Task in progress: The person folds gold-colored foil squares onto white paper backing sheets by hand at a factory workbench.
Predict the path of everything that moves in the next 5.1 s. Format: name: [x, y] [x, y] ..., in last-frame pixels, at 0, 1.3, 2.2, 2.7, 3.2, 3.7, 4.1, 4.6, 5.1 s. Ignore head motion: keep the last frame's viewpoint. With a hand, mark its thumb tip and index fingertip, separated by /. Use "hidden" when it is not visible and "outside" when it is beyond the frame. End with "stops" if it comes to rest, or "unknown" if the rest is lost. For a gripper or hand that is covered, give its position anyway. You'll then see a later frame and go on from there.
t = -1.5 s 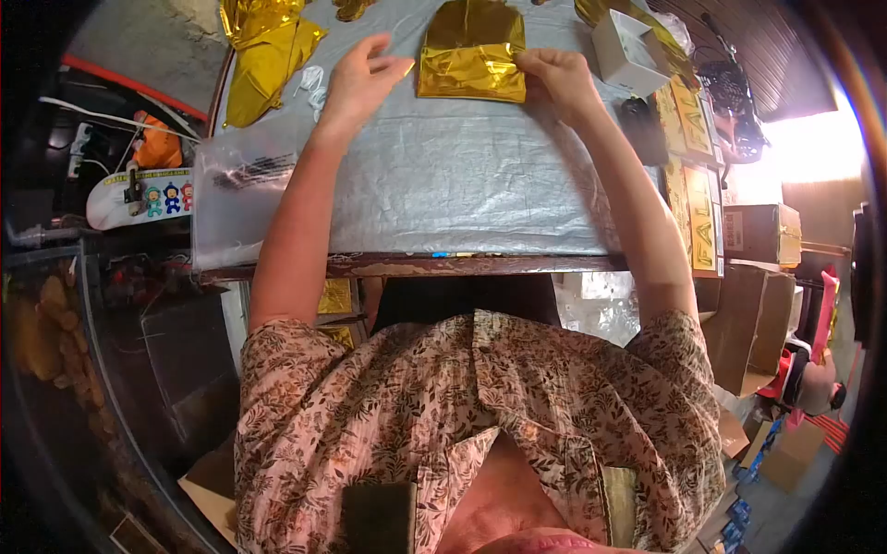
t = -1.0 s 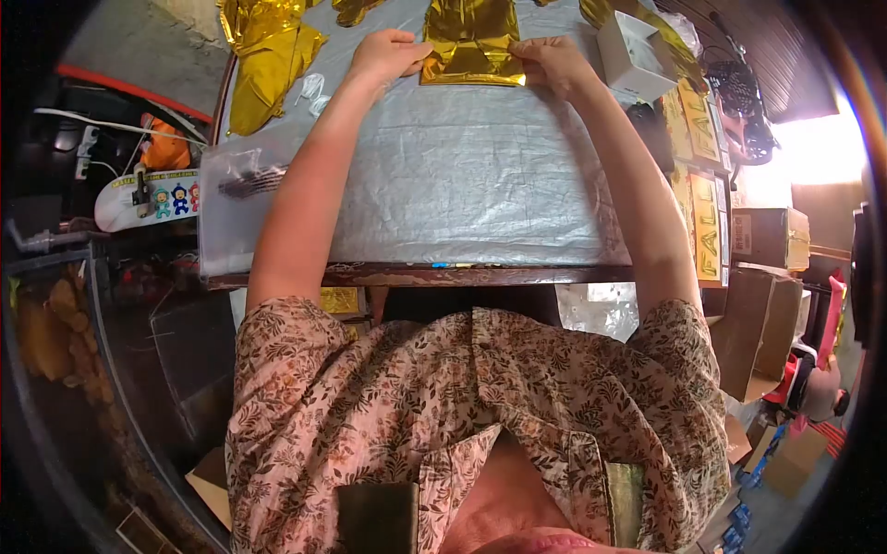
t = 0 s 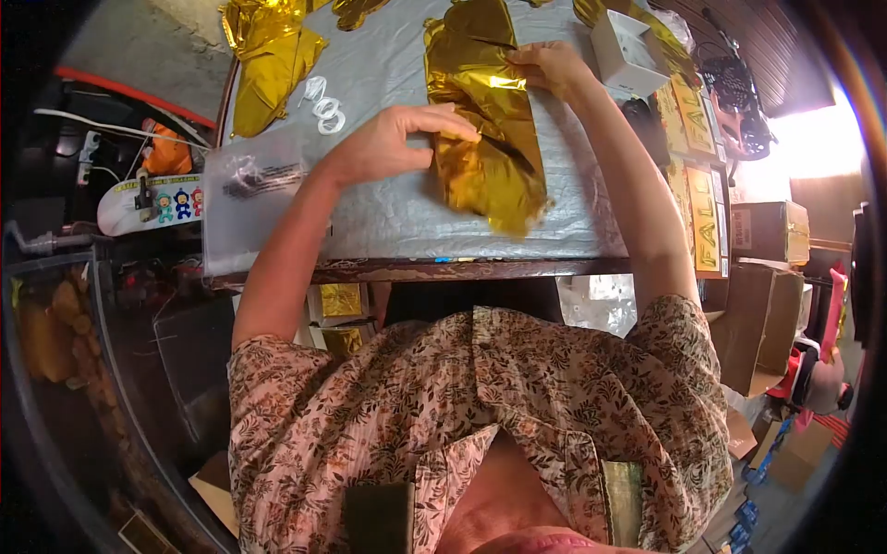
gold foil balloon: [485, 118] [493, 128] [492, 127] [493, 133] [473, 136] [457, 143] [459, 136] [455, 133] [452, 132]
left hand: [428, 152]/[472, 136] [470, 93]/[468, 67] [479, 104]/[467, 81] [479, 103]/[466, 84] [462, 107]/[454, 86] [441, 121]/[432, 103] [444, 114]/[431, 80] [439, 113]/[429, 95] [450, 123]/[429, 99]
right hand: [507, 52]/[507, 56] [510, 62]/[502, 53] [491, 85]/[482, 58] [490, 86]/[487, 56] [469, 89]/[472, 61] [415, 83]/[434, 56] [430, 29]/[463, 35] [416, 43]/[393, 39] [422, 53]/[382, 41]

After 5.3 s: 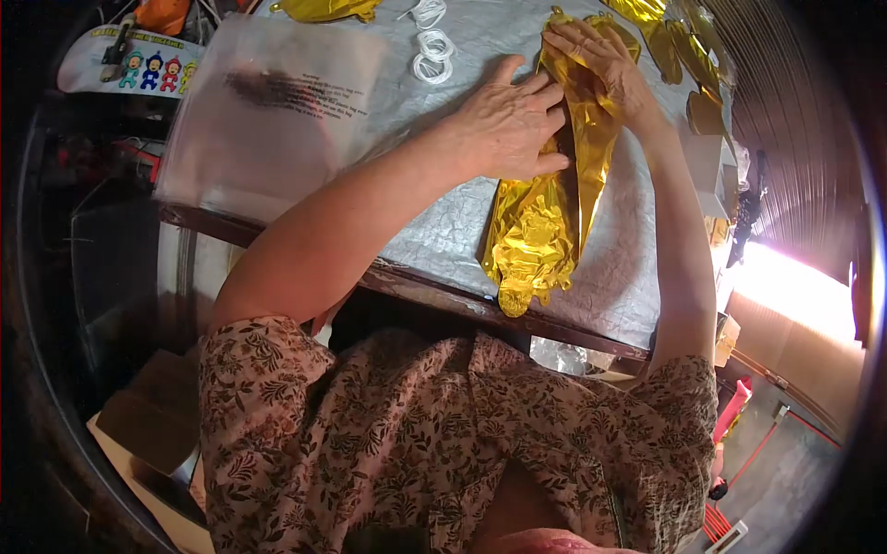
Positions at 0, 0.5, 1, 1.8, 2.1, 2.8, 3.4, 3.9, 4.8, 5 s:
gold foil balloon: [559, 166] [560, 169] [551, 183] [575, 202] [581, 199] [558, 184] [584, 178] [581, 173] [561, 165] [560, 166]
left hand: [563, 158]/[550, 119] [565, 156]/[565, 113] [547, 152]/[559, 110] [569, 164]/[578, 103] [570, 167]/[579, 102] [562, 168]/[579, 104] [551, 142]/[580, 109] [587, 90]/[591, 80] [597, 102]/[606, 89] [600, 103]/[613, 85]
right hand: [566, 87]/[553, 36] [579, 104]/[551, 53] [568, 148]/[603, 96] [510, 252]/[504, 212] [496, 288]/[489, 240] [581, 131]/[588, 94] [525, 234]/[533, 203] [522, 237]/[522, 202] [627, 122]/[628, 85] [621, 120]/[617, 85]

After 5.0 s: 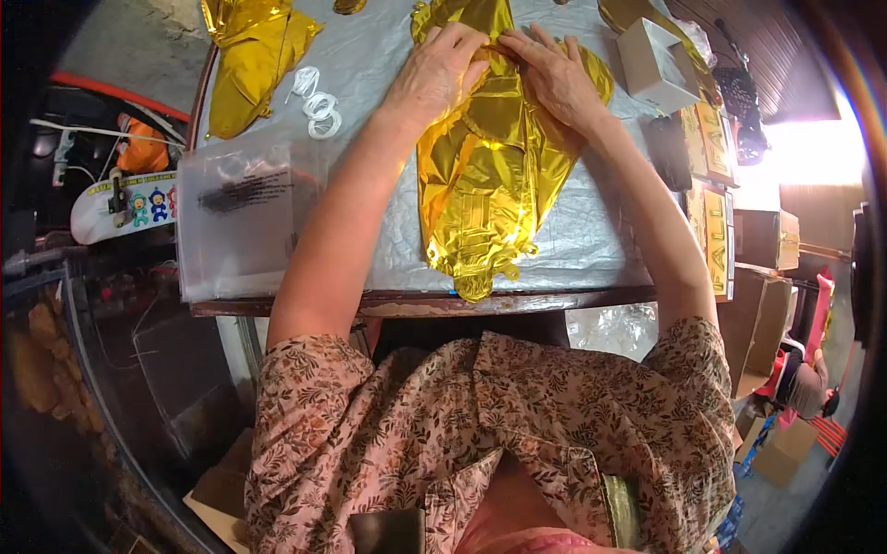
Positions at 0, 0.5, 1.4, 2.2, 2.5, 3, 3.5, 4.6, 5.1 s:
gold foil balloon: [492, 141] [492, 143] [492, 147] [498, 145] [483, 148] [482, 146] [477, 150] [471, 145] [471, 153]
left hand: [486, 64]/[486, 41] [490, 66]/[495, 48] [485, 68]/[495, 51] [487, 66]/[497, 52] [471, 63]/[492, 45] [469, 63]/[473, 37] [478, 74]/[483, 38] [426, 12]/outside [490, 97]/[488, 50]
right hand: [531, 65]/[503, 36] [534, 65]/[502, 38] [575, 74]/[569, 45] [575, 90]/[589, 90] [544, 71]/[534, 46] [557, 95]/[522, 57] [552, 96]/[516, 64] [538, 90]/[513, 61] [545, 91]/[512, 59]

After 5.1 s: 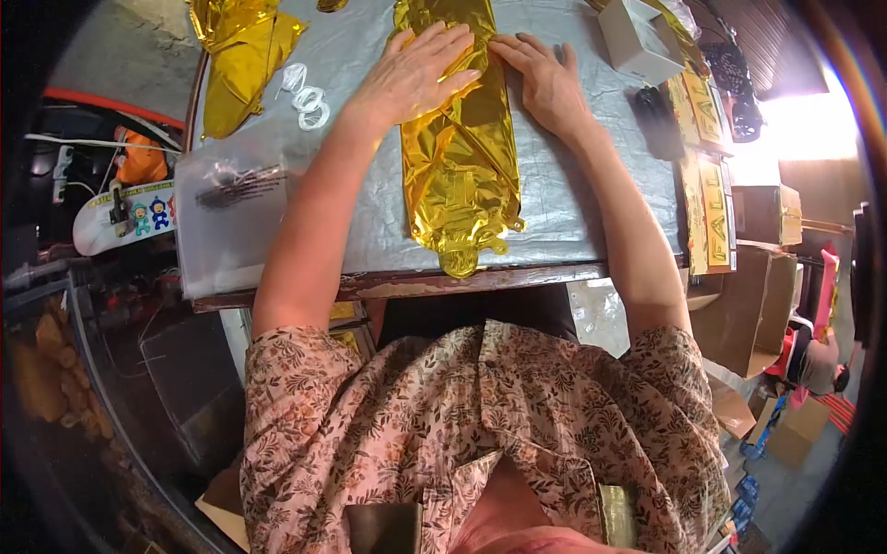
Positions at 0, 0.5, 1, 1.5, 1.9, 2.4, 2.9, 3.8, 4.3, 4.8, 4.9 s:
gold foil balloon: [459, 134] [459, 137] [461, 141] [458, 139] [458, 136] [456, 137] [453, 126] [442, 101] [454, 47] [447, 46] [446, 46]
left hand: [473, 78]/[468, 34] [467, 75]/[470, 33] [475, 78]/[464, 35] [453, 45]/[463, 18] [382, 115]/[421, 90] [426, 113]/[458, 80] [422, 106]/[442, 74] [399, 88]/[402, 75] [414, 50]/[386, 80] [413, 72]/[394, 75] [413, 72]/[394, 75]
right hand: [528, 69]/[493, 41] [539, 68]/[498, 42] [537, 91]/[489, 79] [523, 97]/[496, 83] [522, 96]/[495, 80] [525, 95]/[498, 82] [510, 101]/[503, 76] [507, 86]/[504, 69] [501, 77]/[498, 66] stops

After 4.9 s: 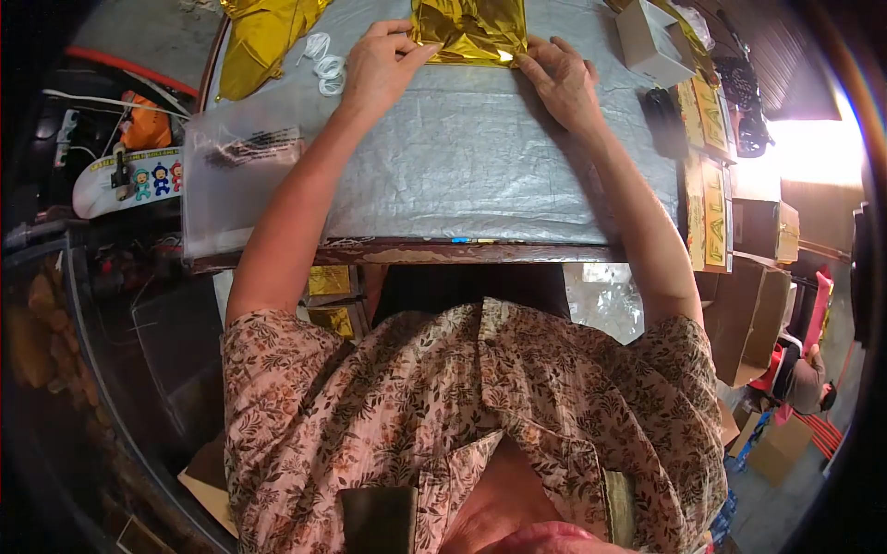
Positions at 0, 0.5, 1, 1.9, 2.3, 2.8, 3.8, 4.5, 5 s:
left hand: [435, 49]/[416, 51] [432, 49]/[411, 54] [436, 53]/[411, 35] [478, 13]/outside outside outside outside [441, 55]/[445, 23] [449, 69]/[451, 22]
right hand: [518, 60]/[517, 57] [516, 58]/[523, 61] [517, 59]/[523, 62] [514, 61]/[525, 43] [514, 61]/[524, 47] [519, 61]/[530, 56] [511, 61]/[500, 33] stops

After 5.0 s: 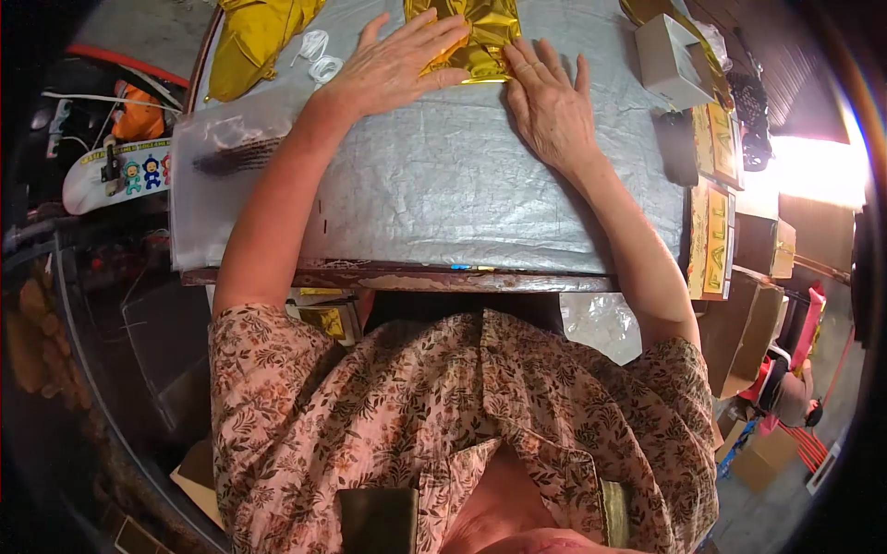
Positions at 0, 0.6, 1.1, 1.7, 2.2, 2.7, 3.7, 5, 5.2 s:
gold foil balloon: [468, 36] [454, 38] [455, 28] [464, 19] [472, 24] [491, 50] [647, 94] [499, 142] [495, 146]
left hand: [456, 78]/[462, 26] [436, 27]/[430, 1] [436, 48]/[422, 1] [442, 59]/[437, 18] [442, 62]/[437, 20] [456, 97]/[461, 47] [542, 177]/[544, 147] [483, 93]/[486, 77] [485, 89]/[488, 73]
right hand: [517, 81]/[512, 44] [477, 40]/[492, 7] [471, 38]/[491, 3] [497, 10]/[508, 3] [504, 7]/[524, 6] [534, 33]/[532, 41] [669, 129]/[653, 106] [567, 119]/[545, 76] [502, 118]/[529, 67]

